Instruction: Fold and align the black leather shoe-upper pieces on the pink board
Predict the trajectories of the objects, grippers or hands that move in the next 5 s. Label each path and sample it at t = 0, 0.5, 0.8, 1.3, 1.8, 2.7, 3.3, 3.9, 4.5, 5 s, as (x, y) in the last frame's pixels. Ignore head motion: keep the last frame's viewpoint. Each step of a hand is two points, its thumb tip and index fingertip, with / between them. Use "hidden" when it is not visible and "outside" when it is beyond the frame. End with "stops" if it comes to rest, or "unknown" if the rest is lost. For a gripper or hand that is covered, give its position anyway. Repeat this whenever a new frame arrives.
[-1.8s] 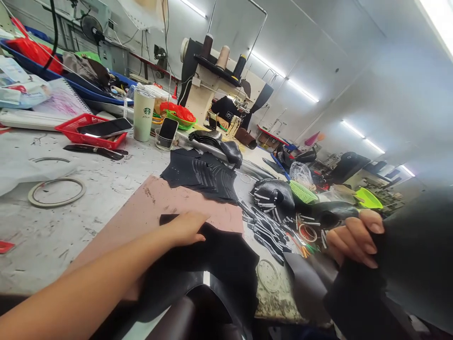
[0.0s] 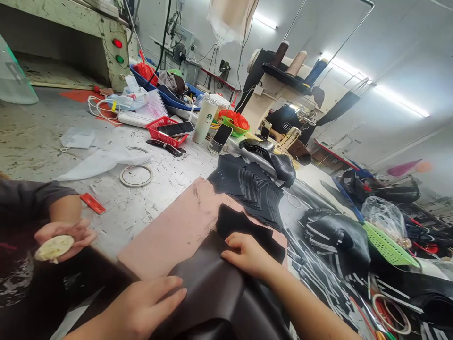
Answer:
black leather shoe upper: (248, 230) (248, 230) (248, 230) (248, 230) (248, 230) (241, 215) (252, 235) (252, 219) (263, 226) (252, 224)
dark brown leather lining piece: (223, 293) (218, 292) (218, 292) (224, 290) (223, 291) (227, 285) (227, 280) (253, 271) (245, 256) (236, 252)
left hand: (160, 300)/(183, 294) (144, 325)/(178, 307) (147, 315)/(176, 307) (160, 330)/(179, 311) outside/(165, 325) (202, 257)/(220, 245) (211, 285)/(225, 265) (219, 245)/(231, 233) outside (198, 288)/(207, 286)
right hand: (222, 254)/(238, 260) (222, 256)/(235, 262) (222, 257)/(234, 263) (222, 256)/(232, 264) (221, 257)/(231, 266) (220, 268)/(220, 235) (232, 303)/(219, 287) (314, 308)/(289, 279) (296, 284)/(285, 285) (274, 279)/(269, 283)

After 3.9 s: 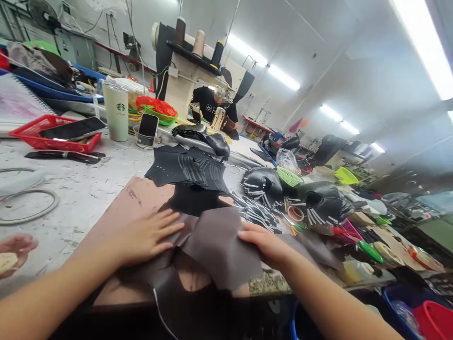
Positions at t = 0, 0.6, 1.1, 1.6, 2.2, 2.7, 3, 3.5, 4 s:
dark brown leather lining piece: (202, 241) (193, 233) (187, 234) (196, 235) (197, 237) (196, 240) (197, 238) (192, 233) (188, 227)
left hand: (170, 237)/(181, 222) outside/(201, 307) (154, 284)/(167, 277) (195, 294)/(193, 280) (210, 286)/(209, 284) (208, 286)/(208, 288) (208, 285)/(204, 294) (212, 264)/(216, 257) (218, 264)/(219, 246)
right hand: (237, 238)/(226, 230) (233, 231)/(228, 236) (223, 238)/(220, 243) (234, 246)/(229, 241) (229, 278)/(225, 269) (230, 279)/(226, 270) (230, 279)/(226, 270) (231, 279)/(219, 269) (227, 255)/(222, 252)

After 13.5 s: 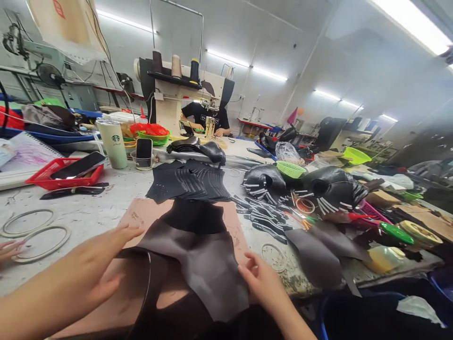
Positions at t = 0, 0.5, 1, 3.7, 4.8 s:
black leather shoe upper: (195, 219) (214, 229) (265, 255) (274, 301) (280, 303)
dark brown leather lining piece: (193, 257) (202, 275) (245, 299) outside outside
left hand: (125, 266)/(137, 236) (135, 295)/(161, 278) (202, 311)/(233, 311) outside outside
right hand: (241, 268)/(241, 260) (254, 302)/(250, 288) (298, 336)/outside outside outside

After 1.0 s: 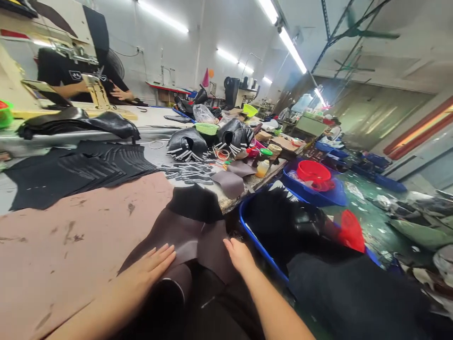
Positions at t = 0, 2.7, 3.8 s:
black leather shoe upper: (195, 206) (213, 232) (216, 230)
dark brown leather lining piece: (190, 244) (229, 284) (224, 283)
left hand: (146, 274)/(174, 254) (228, 257)/(235, 257) (222, 255)/(234, 249)
right hand: (225, 239)/(225, 250) (239, 269)/(240, 280) (238, 263)/(232, 256)

